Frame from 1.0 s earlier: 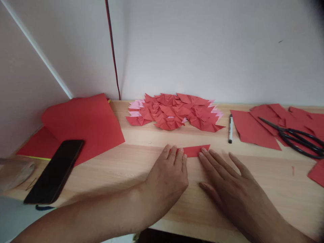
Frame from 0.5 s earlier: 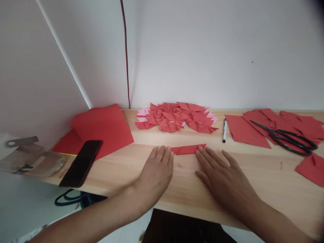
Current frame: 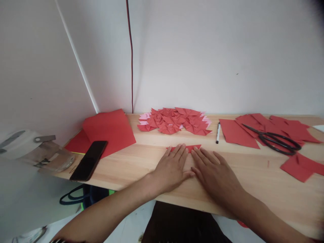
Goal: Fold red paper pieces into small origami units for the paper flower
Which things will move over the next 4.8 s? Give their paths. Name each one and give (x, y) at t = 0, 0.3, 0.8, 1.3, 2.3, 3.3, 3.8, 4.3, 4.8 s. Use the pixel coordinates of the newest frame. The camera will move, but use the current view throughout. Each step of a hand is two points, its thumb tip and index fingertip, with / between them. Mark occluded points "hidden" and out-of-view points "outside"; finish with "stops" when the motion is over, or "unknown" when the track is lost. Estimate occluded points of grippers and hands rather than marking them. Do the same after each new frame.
folded red paper strip: (186, 148) (185, 149) (182, 148) (184, 150) (189, 152) (191, 150) (191, 146) (190, 147) (193, 146)
left hand: (195, 172)/(188, 150) (187, 173)/(183, 153) (182, 169)/(183, 152) (184, 170)/(183, 153) (177, 159)/(181, 149) (188, 158)/(188, 148) (189, 156)/(190, 151) (185, 157)/(187, 156) (183, 158)/(190, 154)
right hand: (197, 165)/(193, 153) (191, 165)/(191, 150) (181, 168)/(181, 150) (192, 162)/(192, 145) (191, 186)/(194, 167) (198, 171)/(193, 157) (195, 147)/(199, 154) (195, 150)/(202, 154) (201, 150)/(211, 158)

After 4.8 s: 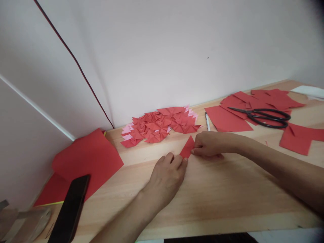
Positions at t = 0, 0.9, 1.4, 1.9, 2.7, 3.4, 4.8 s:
folded red paper strip: (186, 151) (186, 149) (187, 150) (186, 150) (186, 152) (187, 146) (183, 159)
left hand: (180, 169)/(186, 161) (184, 169)/(189, 161) (182, 170)/(188, 163) (181, 169)/(187, 162) (182, 173)/(186, 171) (183, 175)/(188, 166) (174, 165)/(179, 156)
right hand: (196, 152)/(210, 160) (193, 145)/(201, 151) (196, 141)/(206, 149) unknown

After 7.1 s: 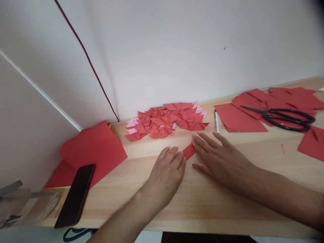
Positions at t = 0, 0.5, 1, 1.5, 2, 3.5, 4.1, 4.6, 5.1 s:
left hand: (182, 168)/(187, 160) (182, 169)/(186, 160) (179, 169)/(183, 162) (185, 166)/(182, 159) (183, 162)/(181, 159) (180, 152)/(179, 157) (186, 157)/(184, 152) (184, 158)/(187, 156) (183, 155)/(187, 156)
right hand: (193, 162)/(191, 145) (193, 164)/(191, 147) (193, 167)/(191, 149) (198, 152)/(197, 154) (194, 153)/(192, 152) (194, 149)/(189, 152) (190, 148)/(189, 152) (189, 150)/(189, 154) (192, 151)/(189, 155)

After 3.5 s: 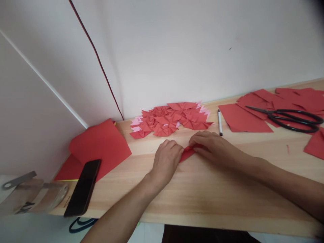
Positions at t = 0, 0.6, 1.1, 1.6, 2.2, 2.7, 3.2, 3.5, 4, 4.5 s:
left hand: (183, 150)/(182, 155) (189, 154)/(187, 150) (187, 155)/(190, 153) (186, 153)/(191, 153) (185, 153)/(190, 151) (188, 156)/(194, 155) (186, 156)/(189, 154) (185, 155)/(189, 155) (185, 154)/(186, 155) (188, 151)/(187, 152)
right hand: (197, 147)/(192, 150) (194, 146)/(192, 150) (192, 147)/(192, 152) (195, 148)/(192, 152) (195, 147)/(198, 154) (193, 149)/(196, 157) (191, 152)/(195, 158) (192, 152)/(196, 159) (192, 152)/(194, 156) (194, 147)/(195, 153)

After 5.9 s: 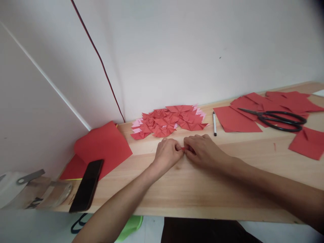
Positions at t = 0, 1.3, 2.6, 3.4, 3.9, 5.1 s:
left hand: (180, 151)/(181, 155) (182, 150)/(188, 150) (183, 153)/(182, 158) stops
right hand: (189, 149)/(190, 151) (195, 143)/(194, 146) unknown

